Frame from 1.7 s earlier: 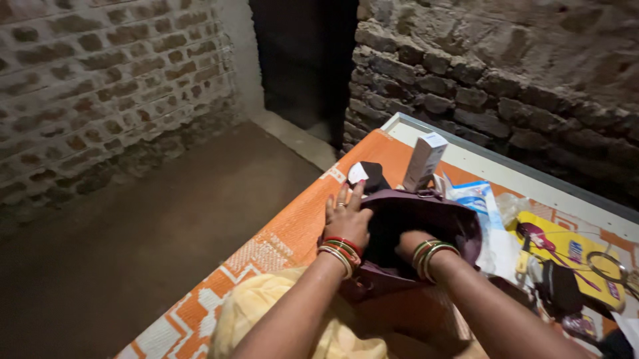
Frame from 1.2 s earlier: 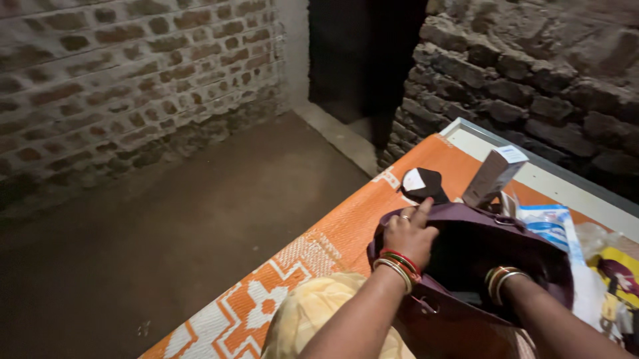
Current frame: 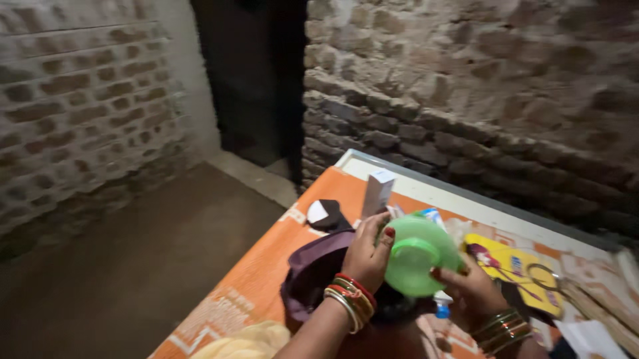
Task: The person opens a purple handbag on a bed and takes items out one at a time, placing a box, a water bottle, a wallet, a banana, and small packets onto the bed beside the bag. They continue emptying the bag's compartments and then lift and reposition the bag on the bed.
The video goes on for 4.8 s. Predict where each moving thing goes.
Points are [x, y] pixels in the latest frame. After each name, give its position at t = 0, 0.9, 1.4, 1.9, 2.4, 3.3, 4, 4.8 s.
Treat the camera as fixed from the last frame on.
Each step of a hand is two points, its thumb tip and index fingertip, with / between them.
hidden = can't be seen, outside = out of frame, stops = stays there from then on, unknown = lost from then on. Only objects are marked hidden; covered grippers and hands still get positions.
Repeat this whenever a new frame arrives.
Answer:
purple handbag: [334, 279] [334, 279] [364, 280] [370, 288] [380, 286] [383, 290] [347, 281] [331, 280]
green plastic bowl: [419, 256] [473, 265] [500, 259] stops
dark-spotted banana: hidden hidden hidden hidden hidden [368, 283] [487, 311] [445, 318]
left hand: [392, 231]/[388, 215] [424, 267]/[421, 242] [333, 264]/[336, 265] [327, 276]/[327, 266] [338, 275]/[342, 272] [354, 273]/[354, 257] [456, 308]/[457, 291] [401, 281]/[410, 268]
right hand: [438, 267]/[431, 247] [460, 268]/[457, 278] [394, 252]/[386, 258] [372, 344]/[375, 343] [339, 306]/[337, 302] [377, 297]/[382, 279] [505, 296]/[497, 299] [486, 314]/[478, 324]

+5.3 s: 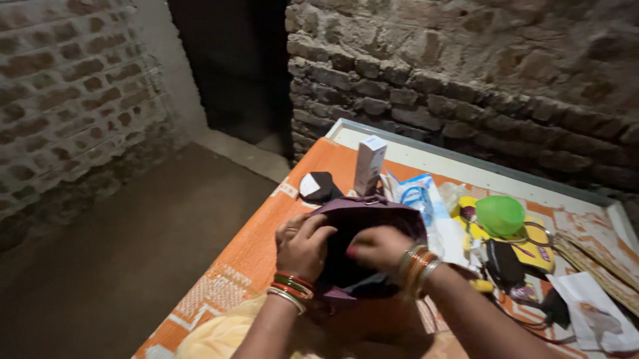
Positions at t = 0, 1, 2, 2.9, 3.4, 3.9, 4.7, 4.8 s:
purple handbag: [364, 251] [382, 259] [360, 249] [330, 255] [336, 248] [357, 247] [378, 244] [381, 243]
yellow banana: hidden hidden [419, 222] [454, 293] [440, 300] [453, 316] stops
left hand: [324, 238]/[333, 230] [350, 248]/[351, 229] [344, 230]/[353, 216] [431, 274]/[439, 251] [382, 257]/[380, 234] [318, 249]/[317, 228] [318, 270]/[304, 252] [320, 262]/[311, 245]
right hand: [356, 253]/[357, 254] [330, 256]/[328, 242] [446, 207]/[448, 194] [461, 264]/[454, 276] [447, 277]/[466, 286] [387, 233]/[401, 245] [331, 264]/[343, 259] [334, 259]/[345, 258]

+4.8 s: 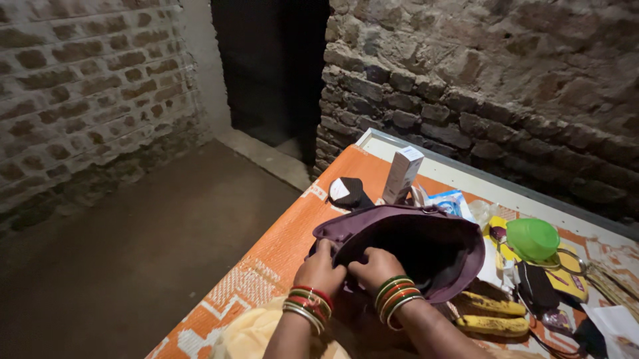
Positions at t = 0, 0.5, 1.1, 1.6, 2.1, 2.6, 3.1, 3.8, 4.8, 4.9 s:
purple handbag: [402, 254] [396, 257] [391, 256] [387, 243] [375, 220] [375, 221] [361, 238] [359, 253] [390, 243] [388, 242]
left hand: [340, 267]/[332, 249] [332, 249]/[330, 232] [332, 243]/[330, 225] [369, 235]/[342, 212] [389, 195]/[393, 154] [339, 179]/[342, 164] [281, 206]/[279, 209] [305, 221]/[293, 245] [330, 262]/[323, 269] [328, 261]/[321, 267]
right hand: [354, 265]/[364, 267] [342, 266]/[349, 258] [358, 261]/[366, 257] [382, 238]/[383, 244] [407, 216]/[410, 212] [453, 245]/[459, 245] [447, 173]/[455, 179] [365, 264]/[369, 249] [357, 261]/[367, 259] [362, 260]/[372, 256]

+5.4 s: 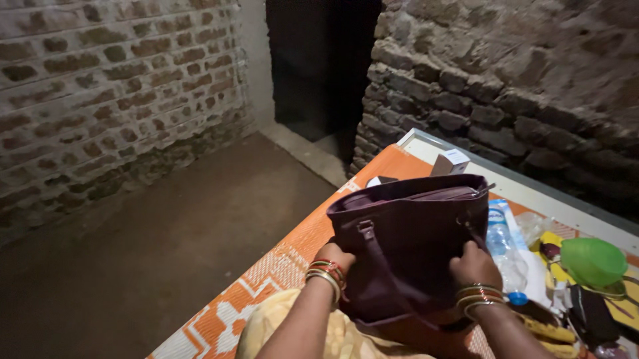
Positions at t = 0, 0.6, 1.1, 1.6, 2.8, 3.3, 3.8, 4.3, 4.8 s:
purple handbag: [409, 249] [402, 250] [402, 254] [400, 245] [393, 241] [395, 239] [410, 240] [429, 251] [422, 251]
left hand: [352, 258]/[342, 257] [352, 234]/[332, 232] [354, 234]/[334, 230] [399, 265]/[413, 244] [398, 290]/[400, 254] [396, 290]/[401, 253] [402, 293]/[403, 275] [412, 279]/[409, 280] [411, 264]/[415, 243]
right hand: [457, 256]/[465, 252] [413, 269]/[400, 247] [400, 268]/[410, 261] [407, 274]/[410, 264] [479, 303]/[477, 310] [482, 295]/[484, 304] [406, 256]/[406, 248] [421, 276]/[419, 277] [428, 265]/[431, 249]

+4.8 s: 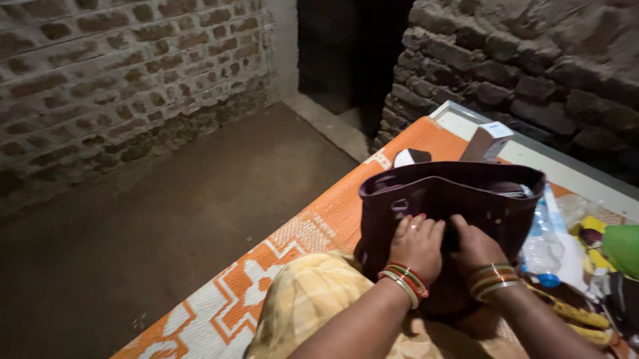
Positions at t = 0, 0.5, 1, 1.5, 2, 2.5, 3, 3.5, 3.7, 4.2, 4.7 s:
purple handbag: [447, 227] [430, 229] [423, 225] [426, 227] [455, 240] [448, 234] [435, 230] [419, 231] [415, 231] [416, 232] [426, 234]
small white case with red label: hidden hidden hidden hidden hidden hidden [470, 252] [530, 290] [505, 293] [514, 314] [514, 314]
left hand: [435, 239]/[440, 219] [436, 255]/[448, 239] [419, 260]/[432, 239] [423, 269]/[421, 265] [442, 266]/[443, 261] [430, 242]/[435, 241] [442, 260]/[453, 239] [430, 280]/[448, 260] [422, 274]/[437, 254] [416, 261]/[421, 242] [421, 260]/[417, 261]
right hand: [452, 242]/[455, 227] [519, 266]/[522, 261] [479, 291]/[491, 289] [435, 245]/[426, 235] [452, 272]/[446, 271] [430, 265]/[423, 258] [469, 255]/[464, 241] [507, 285]/[520, 277] [503, 297]/[500, 276] [530, 275]/[522, 266] [425, 254]/[425, 256]

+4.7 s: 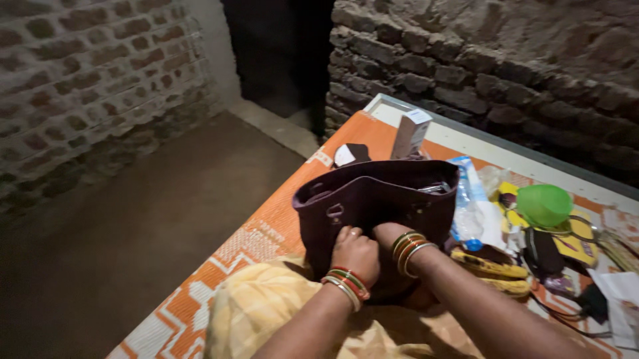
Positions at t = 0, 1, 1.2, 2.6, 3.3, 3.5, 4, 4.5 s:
purple handbag: [374, 224] [395, 227] [386, 224] [364, 227] [387, 227] [396, 234] [397, 233] [386, 232]
left hand: [372, 250]/[369, 252] [385, 252]/[381, 254] [384, 244]/[384, 231] [358, 234]/[365, 211] [374, 241]/[382, 217] [379, 248]/[387, 229] [381, 245]/[386, 228] [367, 234]/[369, 218]
right hand: [376, 244]/[377, 245] [393, 253]/[393, 254] [388, 237]/[383, 225] [442, 247]/[440, 239] [384, 256]/[382, 251] [385, 262]/[384, 257] [393, 264]/[394, 260] [377, 274]/[378, 270]

